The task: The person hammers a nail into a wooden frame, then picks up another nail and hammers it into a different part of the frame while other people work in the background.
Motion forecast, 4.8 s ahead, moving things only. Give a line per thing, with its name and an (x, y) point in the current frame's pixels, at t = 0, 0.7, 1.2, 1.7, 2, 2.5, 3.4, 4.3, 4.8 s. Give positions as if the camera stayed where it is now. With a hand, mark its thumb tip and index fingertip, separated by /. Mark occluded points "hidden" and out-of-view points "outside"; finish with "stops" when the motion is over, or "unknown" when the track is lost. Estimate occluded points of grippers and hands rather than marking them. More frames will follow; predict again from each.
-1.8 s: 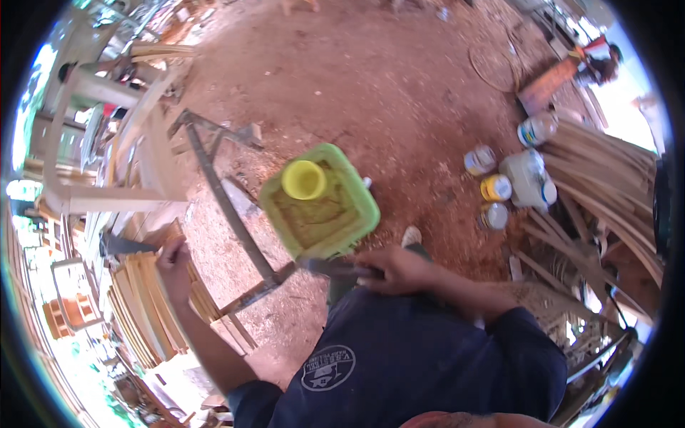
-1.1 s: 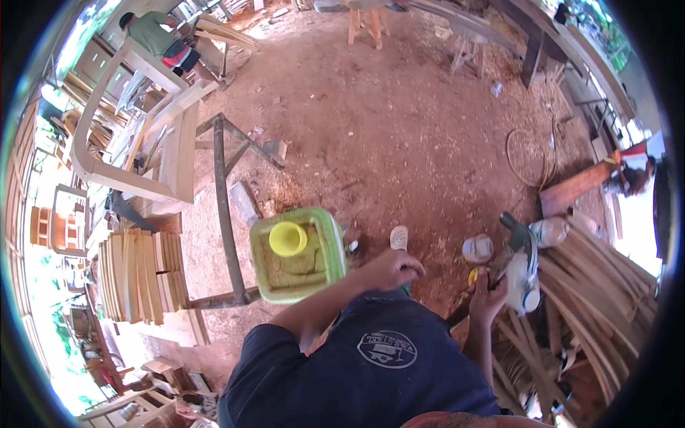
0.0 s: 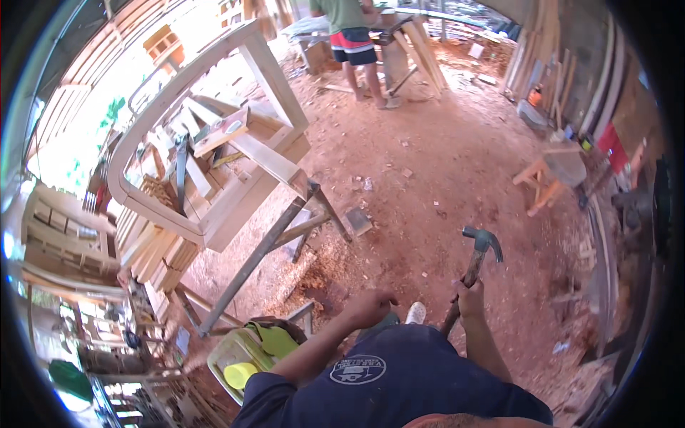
claw hammer with wooden handle: (472, 273) (460, 129) (387, 81) (336, 69) (307, 74) (263, 84) (270, 86) (386, 180) (386, 311)
left hand: (387, 305)/(393, 302) (394, 169)/(394, 169) (346, 104)/(341, 105) (300, 93)/(296, 99) (278, 95)/(276, 100) (246, 136)/(247, 141) (293, 105)/(286, 110) (454, 169)/(453, 173) (472, 247)/(472, 247)
right hand: (455, 281)/(461, 282) (448, 138)/(453, 138) (382, 88)/(386, 87) (335, 77)/(337, 75) (306, 81)/(308, 79) (266, 90)/(267, 88) (282, 86)/(280, 85) (400, 171)/(389, 170) (404, 304)/(397, 298)

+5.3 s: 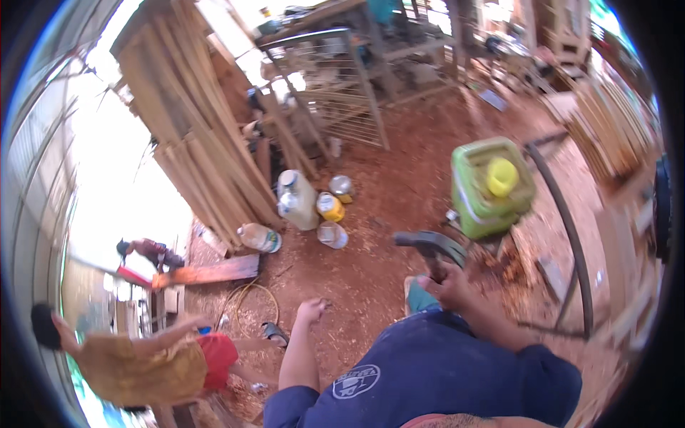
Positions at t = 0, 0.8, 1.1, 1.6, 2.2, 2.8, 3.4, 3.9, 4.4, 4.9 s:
claw hammer with wooden handle: (436, 267) (412, 116) (443, 88) (504, 90) (544, 132) (588, 100) hidden hidden hidden hidden
left hand: (326, 308)/(325, 308) (328, 223)/(328, 230) (368, 130)/(368, 133) (494, 76)/(495, 79) unknown
right hand: (419, 280)/(424, 279) (401, 117)/(404, 124) (431, 85)/(432, 93) (492, 79)/(499, 89) (544, 123)/(545, 134) (585, 98)/(587, 109) unknown

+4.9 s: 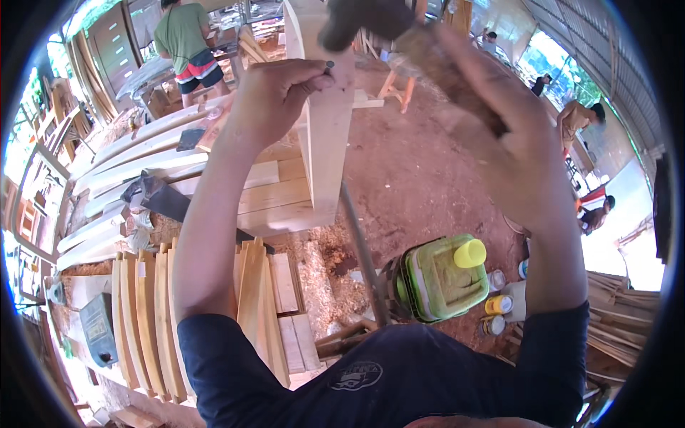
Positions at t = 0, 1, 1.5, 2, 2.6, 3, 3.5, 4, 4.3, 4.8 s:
claw hammer with wooden handle: (444, 73) (558, 100) (545, 111) (431, 113) (506, 108) (521, 121) (503, 107) (440, 100) (586, 155) (456, 123)
metal nail: (327, 70) (320, 73) (329, 70) (334, 72) (341, 75) (344, 80) (354, 81) (339, 81) (369, 71) (346, 88)
left hand: (320, 80)/(322, 73) (317, 79)/(321, 67) (326, 79)/(328, 66) (320, 83)/(332, 75) (321, 77)/(333, 76) (317, 83)/(334, 79) (323, 82)/(335, 81) (313, 84)/(325, 78) (329, 81)/(340, 74) (331, 100)/(335, 92)
right hand: (472, 98)/(470, 40) (547, 123)/(567, 71) (523, 145)/(562, 72) (446, 150)/(453, 80) (488, 138)/(529, 73) (485, 149)/(526, 77) (476, 145)/(513, 75) (470, 135)/(475, 79) (547, 152)/(530, 97) (469, 165)/(462, 93)

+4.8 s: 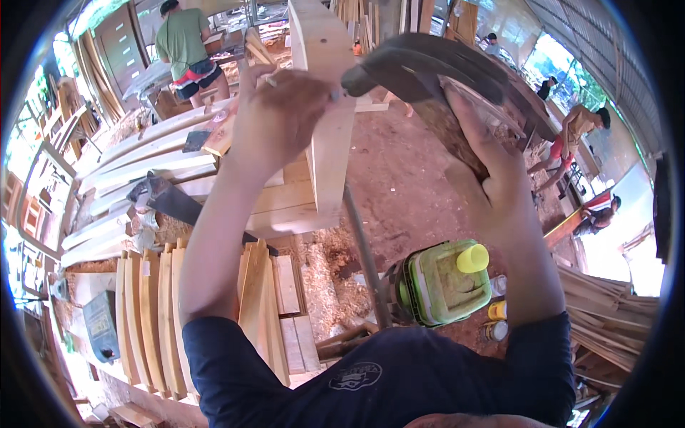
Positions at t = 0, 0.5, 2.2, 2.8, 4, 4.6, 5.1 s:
claw hammer with wooden handle: (444, 126) (498, 173) (550, 73) (490, 68) (526, 95) (523, 105) (450, 76)
metal nail: (335, 95) (323, 61) (343, 68) (347, 69) (334, 91) (346, 73) (347, 76)
left hand: (321, 108)/(324, 99) (339, 72)/(341, 71) (344, 76)/(343, 71) (350, 82)/(346, 76) (336, 78)/(333, 54) (347, 84)/(347, 78) (346, 86)/(342, 82)
right hand: (459, 167)/(449, 95) (495, 201)/(509, 149) (538, 95)/(549, 38) (480, 101)/(482, 32) (520, 121)/(543, 60) (515, 137)/(536, 71) (475, 106)/(479, 39)

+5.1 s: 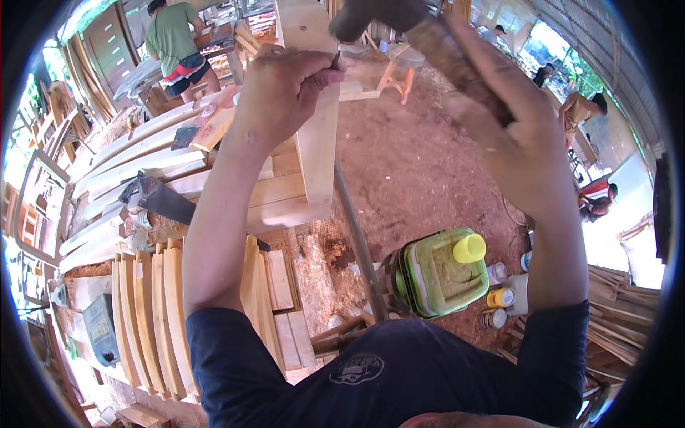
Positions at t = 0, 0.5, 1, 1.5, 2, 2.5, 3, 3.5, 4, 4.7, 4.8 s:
claw hammer with wooden handle: (447, 59) (507, 55) (482, 53) (417, 53) (449, 72) (498, 123) (504, 127) (552, 83) (612, 160) (426, 65) (442, 46)
metal nail: (336, 61) (325, 64) (332, 62) (329, 64) (336, 65) (298, 61) (324, 57) (336, 60) (353, 57) (331, 68) (331, 62)
left hand: (334, 72)/(330, 67) (328, 74)/(325, 70) (333, 77)/(329, 70) (333, 77)/(329, 74) (336, 79)/(333, 74) (302, 70)/(306, 43) (329, 71)/(329, 67) (327, 71)/(329, 72) (341, 69)/(348, 70) (330, 74)/(325, 73) (331, 72)/(327, 71)
right hand: (475, 93)/(479, 20) (504, 89)/(497, 32) (488, 89)/(501, 9) (488, 88)/(479, 61) (472, 110)/(464, 47) (497, 154)/(507, 88) (498, 162)/(513, 94) (522, 110)/(539, 38) (606, 120)/(588, 75) (468, 93)/(460, 28) (468, 88)/(464, 14)

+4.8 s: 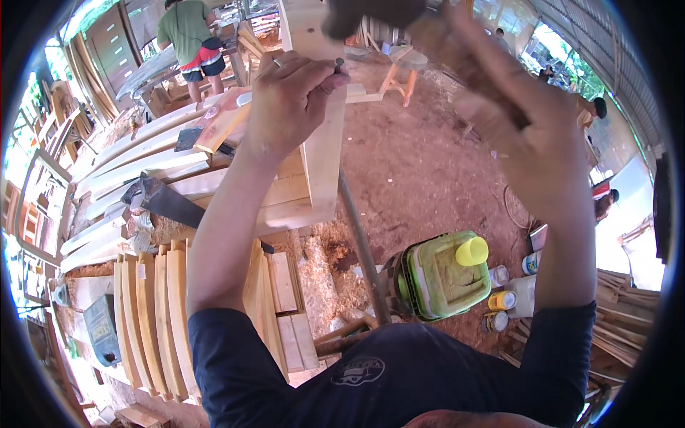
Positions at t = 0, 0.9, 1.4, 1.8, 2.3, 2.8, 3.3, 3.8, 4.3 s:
claw hammer with wooden handle: (449, 53) (433, 69) (583, 80) (531, 83) (598, 149) (499, 78) (432, 86) (512, 66) (480, 71)
left hand: (338, 77)/(333, 76) (343, 78)/(332, 77) (344, 73)/(338, 71) (341, 75)/(339, 74) (344, 74)/(347, 73) (340, 79)/(340, 77) (331, 79)/(332, 75) (337, 82)/(338, 79) (339, 82)/(337, 77)
right hand: (474, 95)/(471, 23) (454, 101)/(448, 58) (581, 105)/(590, 51) (521, 108)/(541, 45) (579, 110)/(590, 75) (502, 108)/(508, 45) (460, 116)/(455, 54) (504, 115)/(509, 55) (468, 120)/(464, 41)

